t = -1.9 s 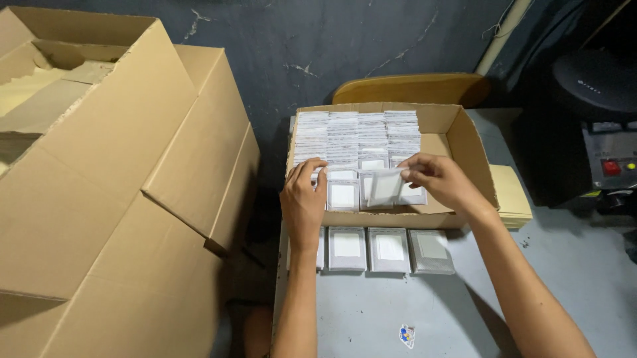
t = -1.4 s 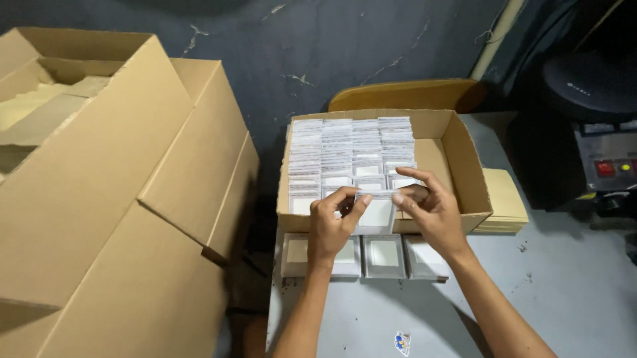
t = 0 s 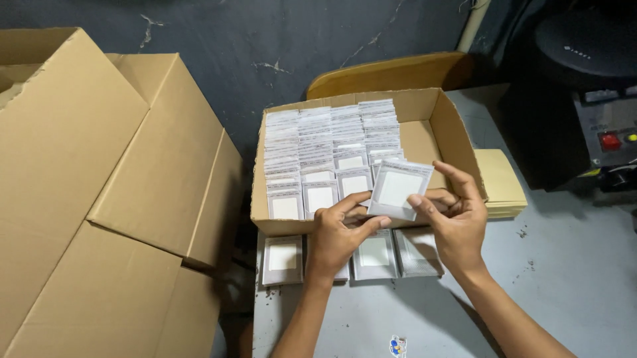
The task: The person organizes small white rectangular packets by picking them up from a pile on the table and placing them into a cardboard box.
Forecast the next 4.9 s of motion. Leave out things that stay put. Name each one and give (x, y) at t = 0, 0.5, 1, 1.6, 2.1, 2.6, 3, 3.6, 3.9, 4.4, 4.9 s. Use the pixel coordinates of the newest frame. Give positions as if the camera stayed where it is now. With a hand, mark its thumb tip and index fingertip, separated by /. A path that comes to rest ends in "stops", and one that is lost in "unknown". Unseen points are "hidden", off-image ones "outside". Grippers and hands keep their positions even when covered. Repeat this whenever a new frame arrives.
small bunch of white rectangular packets: (400, 190) (381, 192) (389, 208) (384, 209) (386, 208) (394, 217) (384, 230) (375, 210) (381, 201) (385, 203) (384, 208)
left hand: (387, 221)/(375, 196) (369, 202)/(354, 184) (364, 202)/(372, 207) (365, 203)/(363, 199) (369, 203)/(367, 204) (364, 206)/(364, 186) (377, 218)/(364, 181) (369, 204)/(327, 164) (374, 214)/(342, 167) (375, 214)/(351, 175) (366, 206)/(349, 177)
right hand: (415, 197)/(439, 162) (395, 213)/(414, 167) (392, 213)/(394, 214) (395, 218)/(397, 205) (415, 208)/(408, 197) (409, 222)/(411, 221) (410, 214)/(412, 180) (386, 231)/(392, 193) (393, 217)/(403, 180) stops

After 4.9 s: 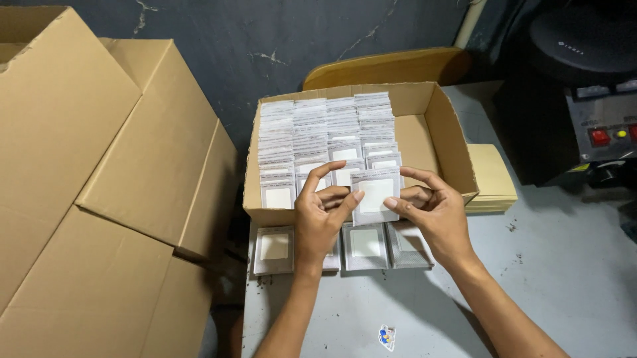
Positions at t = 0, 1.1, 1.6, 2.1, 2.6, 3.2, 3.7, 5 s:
small bunch of white rectangular packets: (376, 196) (392, 188) (378, 189) (370, 185) (408, 167) (431, 176) (419, 248) (410, 242)
left hand: (359, 193)/(342, 164) (383, 221)/(363, 170) (370, 196)/(346, 164) (363, 193)/(338, 164) (377, 208)/(366, 174) (380, 229)/(385, 222) (381, 247)/(385, 241) (388, 251)/(395, 240)
right hand: (388, 204)/(400, 170) (404, 187)/(422, 158) (376, 214)/(383, 180) (412, 183)/(414, 179) (416, 180)/(426, 164) (446, 193)/(457, 169) (437, 254)/(432, 239) (426, 248)/(431, 231)

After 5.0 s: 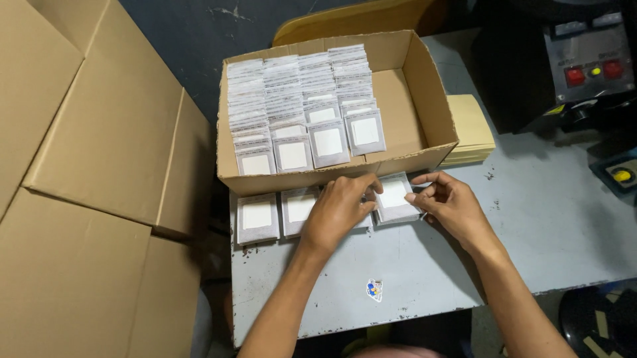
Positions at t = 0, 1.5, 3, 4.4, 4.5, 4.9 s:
left hand: (372, 206)/(379, 195) (380, 203)/(387, 196) (354, 200)/(359, 189) (204, 139)/(213, 127) (212, 139)/(218, 127) (220, 137)/(223, 126)
right hand: (410, 201)/(414, 184) (406, 202)/(411, 186) (408, 198)/(412, 182) (355, 150)/(355, 139) (342, 144)/(337, 129) (341, 162)/(323, 125)

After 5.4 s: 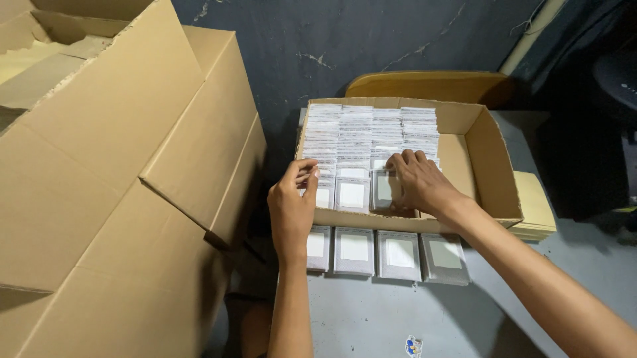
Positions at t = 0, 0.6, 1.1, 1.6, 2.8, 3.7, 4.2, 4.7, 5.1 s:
small bunch of white rectangular packets: (387, 190) (390, 190) (412, 204) (430, 229) (442, 226) (428, 253) (424, 243) (422, 224) (430, 227)
left hand: (315, 172)/(317, 164) (314, 175)/(316, 168) (401, 201)/(391, 184) (425, 213)/(422, 217) (435, 218)/(425, 224) (428, 227)/(423, 241) (424, 215)/(416, 231) (424, 212)/(417, 207) (434, 226)/(424, 223)
right hand: (396, 206)/(394, 169) (399, 193)/(396, 171) (402, 215)/(411, 202) (436, 224)/(437, 218) (455, 216)/(455, 218) (442, 222)/(438, 233) (429, 234)/(427, 234) (441, 229)/(437, 239) (446, 222)/(442, 226)

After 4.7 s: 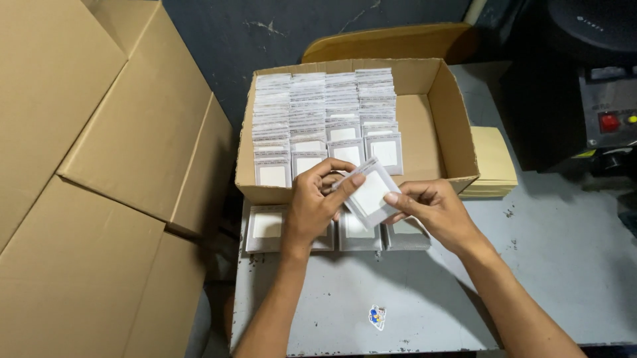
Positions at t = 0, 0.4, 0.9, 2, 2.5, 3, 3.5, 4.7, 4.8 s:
small bunch of white rectangular packets: (369, 193) (378, 196) (382, 205) (384, 170) (380, 170) (395, 161) (379, 182) (356, 208) (347, 213)
left hand: (362, 180)/(357, 175) (374, 194)/(367, 192) (365, 188)/(360, 207) (376, 195)/(365, 173) (363, 187)/(362, 176) (364, 189)/(365, 167) (360, 184)/(356, 180) (332, 206)/(334, 202) (324, 216)/(325, 205)
right hand: (384, 197)/(383, 208) (391, 189)/(389, 194) (402, 172)/(389, 182) (389, 197)/(399, 159) (406, 177)/(400, 156) (409, 175)/(426, 141) (398, 185)/(399, 170) (379, 204)/(380, 196) (371, 215)/(379, 191)

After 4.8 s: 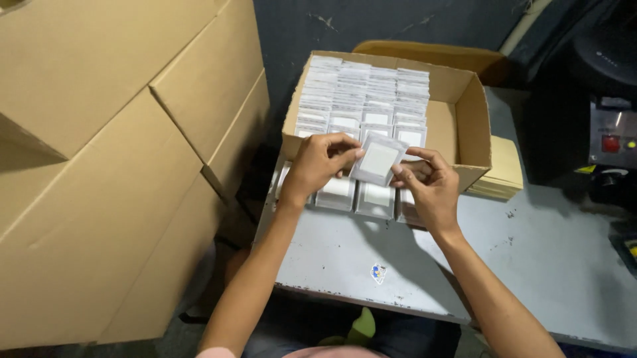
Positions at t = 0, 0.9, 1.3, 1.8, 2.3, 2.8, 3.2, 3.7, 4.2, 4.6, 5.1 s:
small bunch of white rectangular packets: (378, 159) (335, 186) stops
left hand: (359, 156)/(361, 149) (308, 187)/(311, 178) (306, 185)/(311, 175) (311, 185)/(312, 177) (312, 187)/(313, 181) (295, 175)/(296, 166) (298, 185)/(298, 180) (299, 183)/(295, 177) (307, 149)/(298, 172) (310, 115)/(324, 101) (309, 107)/(325, 99)
right hand: (397, 167)/(407, 151) (344, 199)/(340, 188) (342, 197)/(339, 188) (336, 209)/(343, 189) (339, 209)/(343, 191) (334, 207)/(332, 188) (336, 207)/(333, 193) (331, 207)/(325, 194) (394, 170)/(404, 183) (397, 135)/(394, 121) (348, 149)/(349, 122)

